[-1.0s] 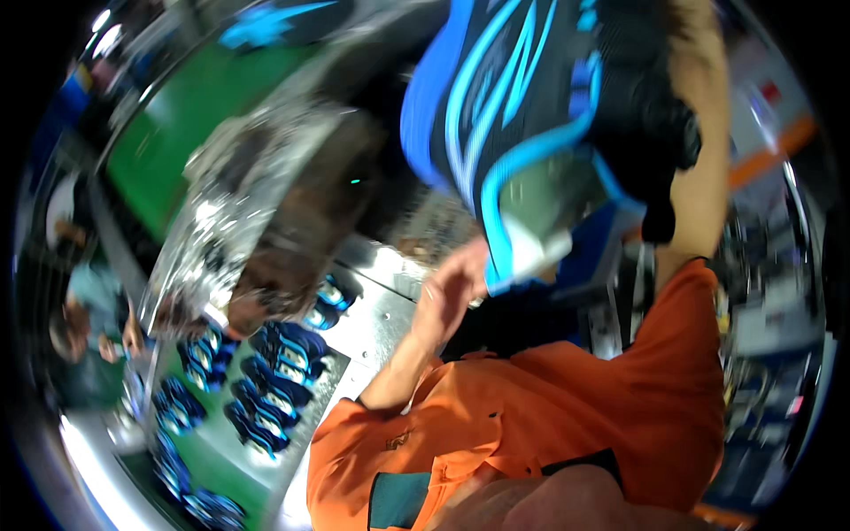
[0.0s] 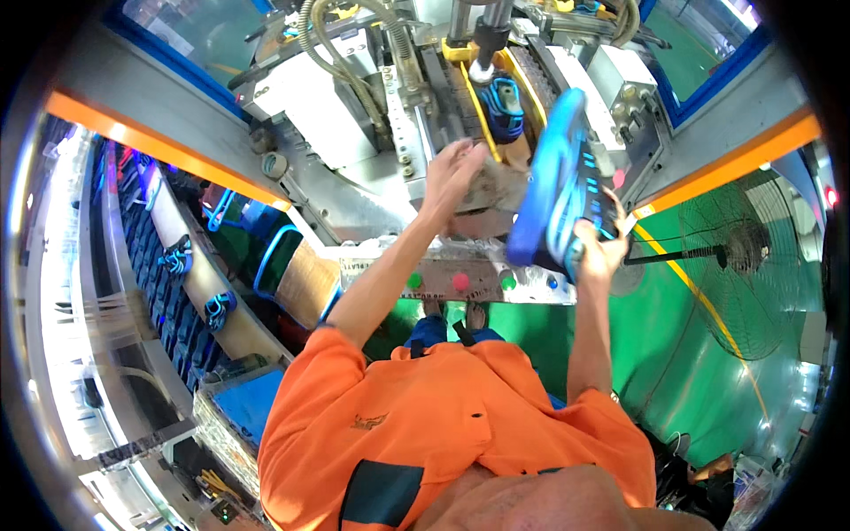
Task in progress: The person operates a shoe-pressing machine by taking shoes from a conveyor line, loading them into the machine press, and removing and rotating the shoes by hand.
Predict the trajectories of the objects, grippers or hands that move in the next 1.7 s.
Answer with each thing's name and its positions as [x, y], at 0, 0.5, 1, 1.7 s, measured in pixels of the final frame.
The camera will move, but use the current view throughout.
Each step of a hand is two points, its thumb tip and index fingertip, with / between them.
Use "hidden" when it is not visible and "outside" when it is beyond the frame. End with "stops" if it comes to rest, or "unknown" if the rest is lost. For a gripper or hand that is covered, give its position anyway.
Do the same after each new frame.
black and blue sneaker: [564, 192] [585, 108] [441, 113] [413, 124]
black and blue sneaker: [502, 109] [439, 106] [260, 275] [333, 438]
left hand: [476, 151]/[470, 146] [427, 116]/[425, 119] [264, 339]/[257, 325] [354, 451]/[354, 445]
right hand: [576, 222]/[602, 193] [596, 115]/[624, 105] [441, 90]/[461, 74] [350, 257]/[341, 253]

